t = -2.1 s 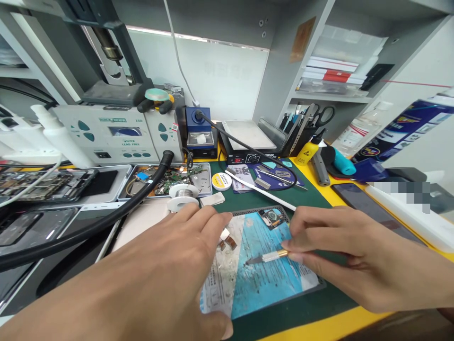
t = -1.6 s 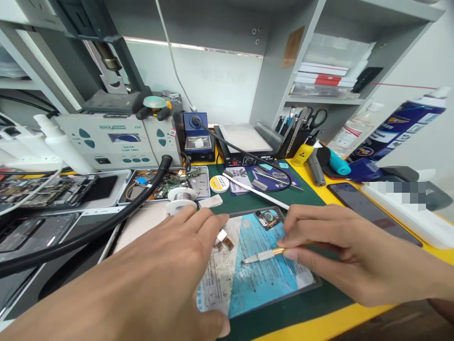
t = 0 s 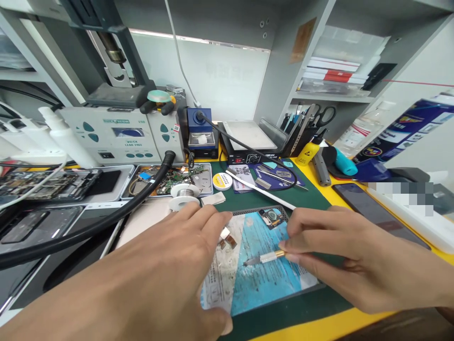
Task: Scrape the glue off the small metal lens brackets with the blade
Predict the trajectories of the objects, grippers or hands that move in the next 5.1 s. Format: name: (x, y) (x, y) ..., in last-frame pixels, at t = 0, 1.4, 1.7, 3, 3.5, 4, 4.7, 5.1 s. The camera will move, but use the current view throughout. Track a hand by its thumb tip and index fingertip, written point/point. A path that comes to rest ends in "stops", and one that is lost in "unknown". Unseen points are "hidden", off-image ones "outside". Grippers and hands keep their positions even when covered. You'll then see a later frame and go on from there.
left hand: (212, 299)/(231, 226) (201, 309)/(221, 226) (204, 297)/(219, 220) (216, 292)/(235, 222) (211, 299)/(235, 226) (218, 294)/(233, 221) (211, 294)/(235, 221) (209, 298)/(238, 227)

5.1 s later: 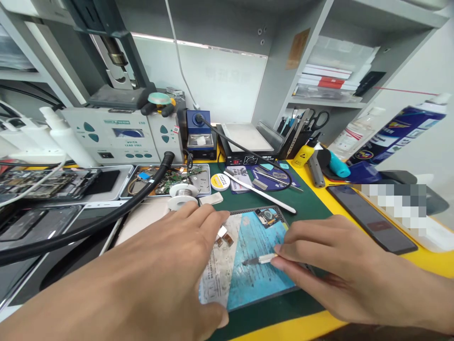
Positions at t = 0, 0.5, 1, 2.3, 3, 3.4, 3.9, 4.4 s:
left hand: (206, 295)/(235, 225) (211, 293)/(238, 223) (214, 287)/(234, 218) (216, 297)/(233, 233) (220, 293)/(233, 230) (214, 293)/(232, 239) (217, 292)/(231, 231) (219, 291)/(233, 233)
right hand: (282, 261)/(294, 277) (288, 258)/(290, 267) (282, 260)/(289, 272) (274, 261)/(279, 269) (280, 262)/(282, 268) (274, 266)/(279, 273) (274, 258)/(273, 261) (272, 260)/(276, 266)

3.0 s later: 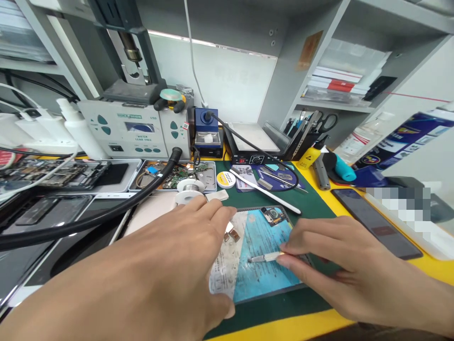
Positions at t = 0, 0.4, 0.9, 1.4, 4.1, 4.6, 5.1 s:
craft knife with gold handle: (279, 255) (271, 258) (274, 250) (270, 252) hidden hidden (270, 279)
left hand: (226, 286)/(240, 226) (220, 286)/(239, 234) (223, 285)/(237, 227) (226, 285)/(240, 229) (205, 287)/(244, 232) (206, 293)/(245, 232) (203, 290)/(240, 233)
right hand: (286, 259)/(288, 266) (280, 262)/(284, 270) (281, 255)/(279, 258) (278, 257)/(282, 263) unknown

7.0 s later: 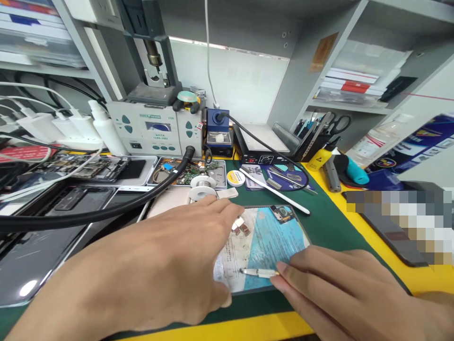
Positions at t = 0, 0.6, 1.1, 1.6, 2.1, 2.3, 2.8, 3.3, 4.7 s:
craft knife with gold handle: (274, 273) (277, 273) (272, 273) (270, 271) (267, 270) (273, 268) (268, 270) (270, 257) (302, 237)
left hand: (221, 280)/(250, 231) (222, 281)/(256, 225) (219, 278)/(246, 246) (217, 279)/(247, 237) (221, 279)/(243, 243) (219, 280)/(245, 240) (218, 284)/(246, 232) (200, 273)/(222, 205) (264, 236)/(270, 241)
right hand: (296, 283)/(284, 290) (296, 281)/(283, 286) (292, 279)/(278, 284) (288, 279)/(279, 282) (287, 280)/(273, 280) (289, 275)/(278, 275) (284, 281)/(273, 276) (283, 260)/(280, 267) (303, 240)/(303, 244)

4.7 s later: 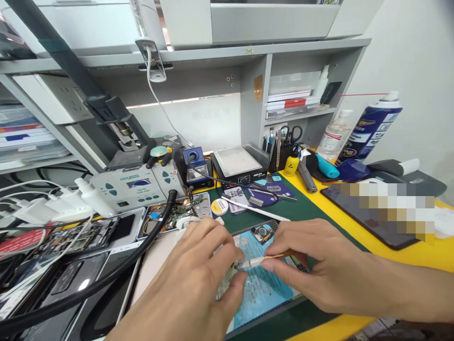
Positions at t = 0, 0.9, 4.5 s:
left hand: (238, 266)/(243, 269) (239, 265)/(248, 266) outside

